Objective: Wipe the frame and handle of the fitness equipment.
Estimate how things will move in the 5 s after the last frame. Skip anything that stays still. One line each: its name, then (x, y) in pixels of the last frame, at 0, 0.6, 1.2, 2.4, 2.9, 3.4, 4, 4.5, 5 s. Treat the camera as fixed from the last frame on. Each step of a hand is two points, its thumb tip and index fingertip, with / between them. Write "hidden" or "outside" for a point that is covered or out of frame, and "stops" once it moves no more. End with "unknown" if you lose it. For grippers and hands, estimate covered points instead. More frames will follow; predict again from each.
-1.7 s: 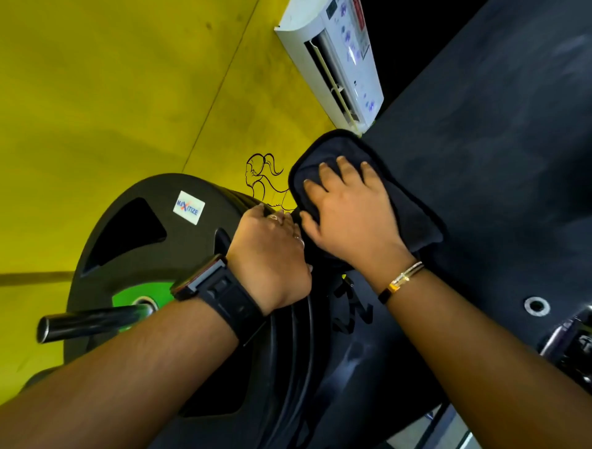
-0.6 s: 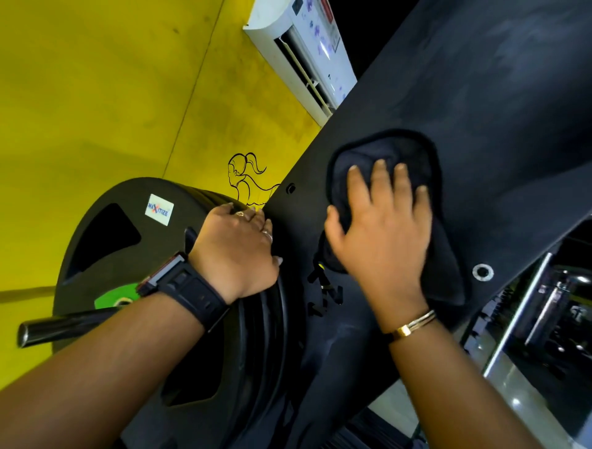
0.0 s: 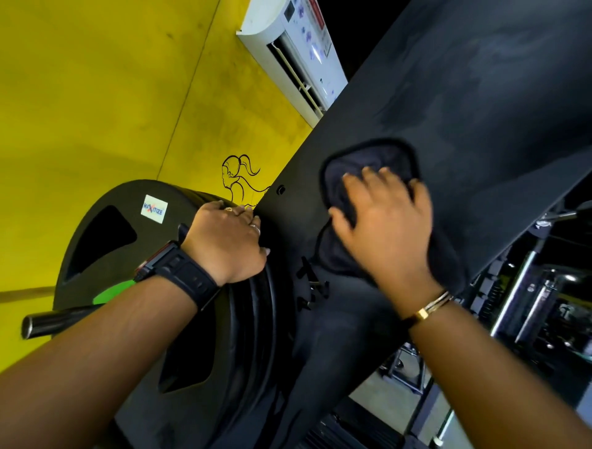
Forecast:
dark grey and green cleaning cloth: (384, 211) (478, 173) (357, 273) (431, 123) (326, 209) (336, 293) (323, 248) (328, 196) (336, 364)
left hand: (272, 240)/(263, 204) (276, 242)/(268, 206) (276, 244)/(269, 209) (278, 244)/(273, 209) (281, 250)/(271, 213) (274, 252)/(268, 214) stops
right hand: (338, 208)/(355, 179) (419, 163)/(459, 128) (325, 277)/(340, 251) (388, 120)/(417, 81) (301, 218)/(299, 191) (307, 301)/(306, 265) (295, 250)/(296, 235) (304, 205)/(299, 199) (312, 356)/(315, 324)

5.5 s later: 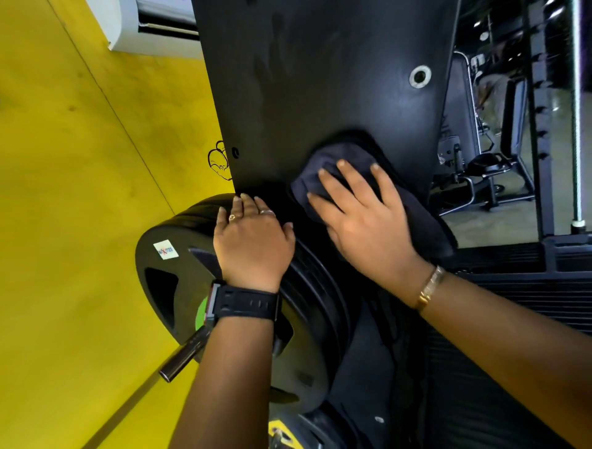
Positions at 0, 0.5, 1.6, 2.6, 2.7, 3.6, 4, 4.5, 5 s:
dark grey and green cleaning cloth: (365, 196) (391, 253) (398, 282) (398, 268) (408, 301) (400, 258) (407, 282) (396, 243) (412, 319)
left hand: (284, 217)/(252, 191) (310, 232)/(274, 197) (316, 238)/(275, 204) (315, 238)/(275, 204) (316, 239)/(276, 204) (317, 243)/(280, 210) stops
right hand: (331, 207)/(321, 189) (358, 257)/(348, 231) (367, 281)/(359, 254) (367, 275)/(357, 246) (374, 307)/(366, 279) (365, 263)/(364, 230) (372, 282)/(366, 256) (365, 252)/(360, 221) (383, 317)/(376, 289)

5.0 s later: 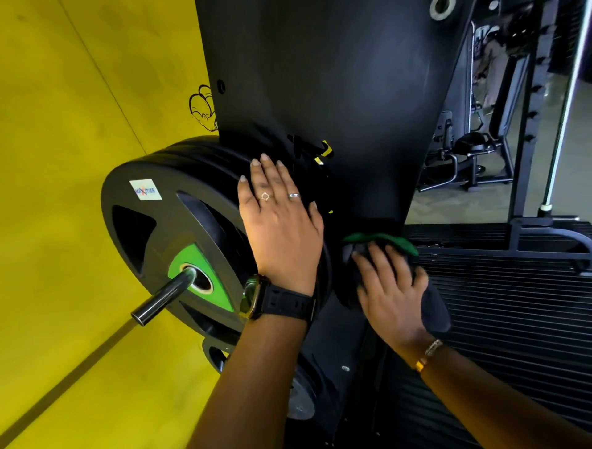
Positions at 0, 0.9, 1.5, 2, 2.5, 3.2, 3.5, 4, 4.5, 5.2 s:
dark grey and green cleaning cloth: (390, 278) (372, 328) (399, 238) (378, 321) (438, 83) (387, 276) (409, 181) (376, 313) (364, 313) (330, 347)
left hand: (309, 198)/(271, 158) (310, 200)/(273, 161) (311, 201)/(275, 161) (314, 205)/(280, 164) (311, 212)/(297, 188) (321, 243)/(306, 207) (307, 266)/(317, 232) (307, 332)/(305, 308) (290, 354)/(261, 331) (294, 375)/(284, 354)
right hand: (362, 275)/(359, 248) (356, 332)/(338, 308) (365, 242)/(361, 212) (355, 324)/(343, 305) (390, 100)/(390, 51) (352, 285)/(349, 260) (379, 191)/(384, 154) (362, 333)/(343, 308) (363, 338)/(343, 314) (327, 365)/(318, 353)

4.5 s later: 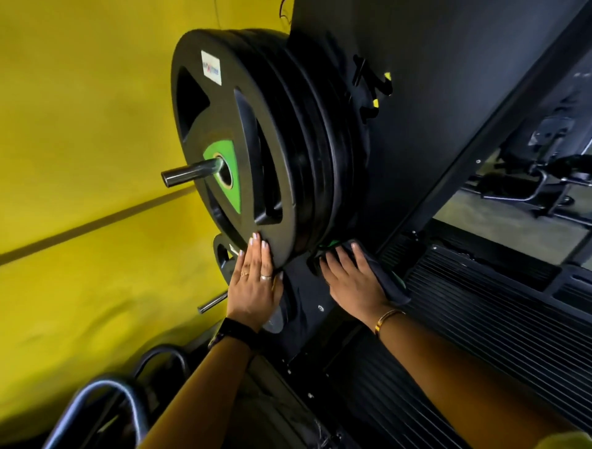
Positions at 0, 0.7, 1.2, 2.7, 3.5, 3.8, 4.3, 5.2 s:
dark grey and green cleaning cloth: (356, 268) (315, 286) (315, 303) (303, 345) (317, 285) (315, 317) (297, 339) (299, 347)
left hand: (276, 267)/(259, 237) (275, 292)/(274, 274) (278, 291)/(275, 272) (278, 304)/(279, 287) (289, 303)/(287, 290) (290, 320)/(271, 302) (276, 325)/(267, 313) (274, 327)/(268, 315)
right hand: (345, 287)/(337, 260) (306, 297)/(303, 286) (302, 313)/(303, 297) (292, 354)/(298, 348) (298, 295)/(304, 274) (304, 321)/(303, 310) (287, 347)/(288, 338) (292, 359)/(294, 356)

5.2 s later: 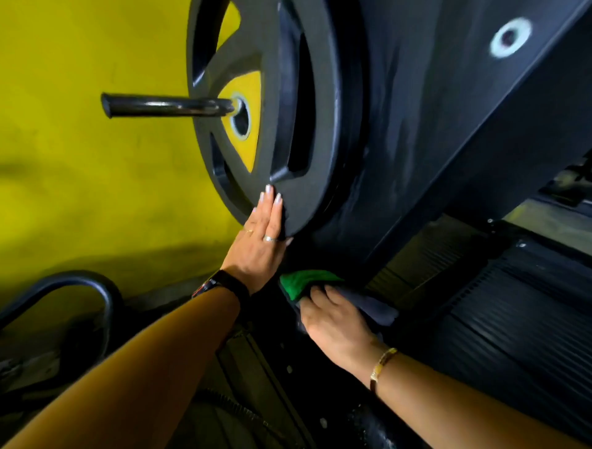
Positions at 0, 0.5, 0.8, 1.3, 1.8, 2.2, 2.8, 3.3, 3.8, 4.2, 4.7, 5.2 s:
dark grey and green cleaning cloth: (331, 301) outside outside hidden hidden hidden hidden hidden hidden hidden hidden hidden
left hand: (286, 233)/(278, 193) outside outside outside unknown
right hand: (312, 321)/(316, 318) (589, 1)/outside outside unknown

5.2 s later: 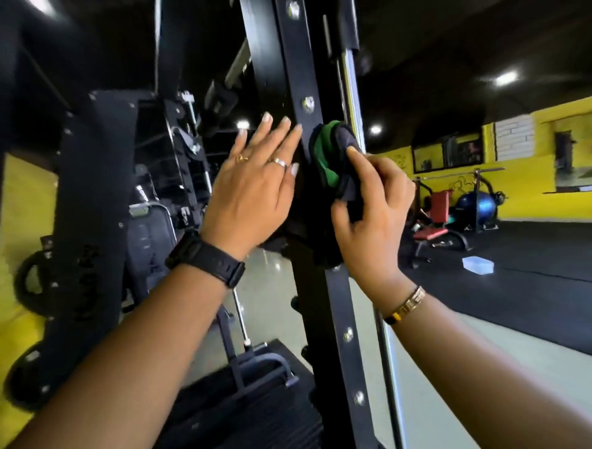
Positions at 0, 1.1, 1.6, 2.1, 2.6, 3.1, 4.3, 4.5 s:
dark grey and green cleaning cloth: (338, 183) outside outside (304, 63) (324, 157) (311, 110) (336, 228) (340, 272)
left hand: (289, 163)/(290, 127) outside outside outside outside (304, 14)/outside (337, 106)/(345, 85) (348, 144)/(354, 126)
right hand: (345, 195)/(356, 148) outside outside (273, 49)/outside (302, 175)/(298, 129) (293, 110)/(293, 66) (317, 224)/(319, 191) (319, 275)/(328, 238)

